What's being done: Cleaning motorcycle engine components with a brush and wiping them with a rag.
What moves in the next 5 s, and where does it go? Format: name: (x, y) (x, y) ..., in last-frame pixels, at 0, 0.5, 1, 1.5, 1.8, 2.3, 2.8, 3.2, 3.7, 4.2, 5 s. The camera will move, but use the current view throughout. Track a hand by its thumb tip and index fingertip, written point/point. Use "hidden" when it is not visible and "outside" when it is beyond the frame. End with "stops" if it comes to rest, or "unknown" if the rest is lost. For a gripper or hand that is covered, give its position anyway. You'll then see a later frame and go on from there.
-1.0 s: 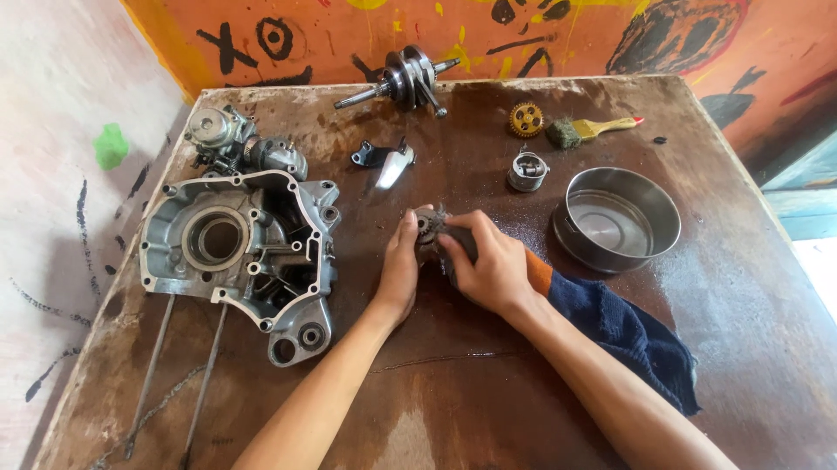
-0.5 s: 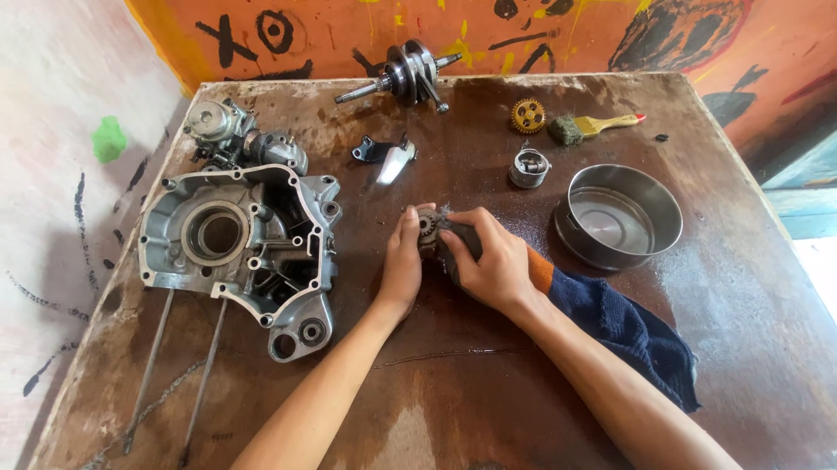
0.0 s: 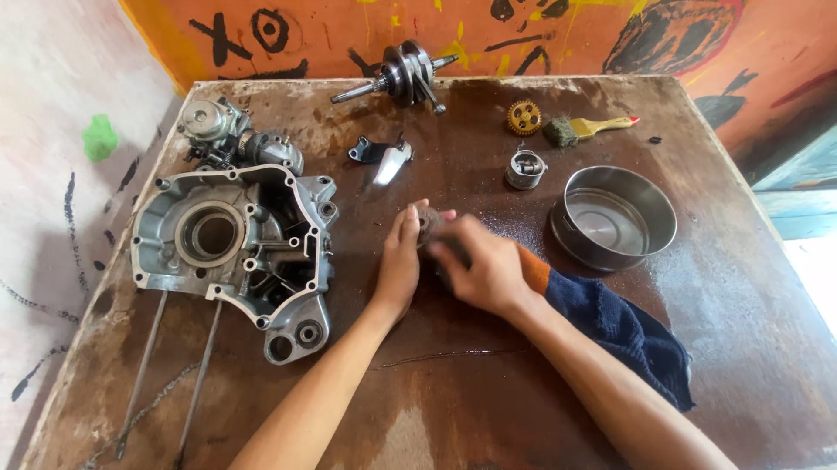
dark gray scrub brush: (450, 244) (444, 249) (443, 262) (445, 249) (452, 237) (443, 246) (456, 239) (447, 246) (443, 256) (450, 247) (451, 240)
left hand: (405, 209)/(431, 203) (416, 212)/(428, 204) (408, 210)/(421, 201) (388, 208)/(407, 198) (393, 208)/(414, 199) (383, 208)/(397, 205) (410, 212)/(417, 193) (391, 206)/(419, 191) (401, 212)/(435, 204) (417, 211)/(440, 193) (420, 218)/(447, 207)
right hand: (435, 251)/(441, 231) (432, 259)/(438, 239) (426, 266)/(430, 248) (425, 259)/(435, 228) (438, 240)/(448, 220) (428, 255)/(442, 229) (438, 242)/(445, 218) (437, 247)/(441, 228) (428, 258)/(433, 238) (438, 247)/(438, 221) (436, 244)/(441, 221)

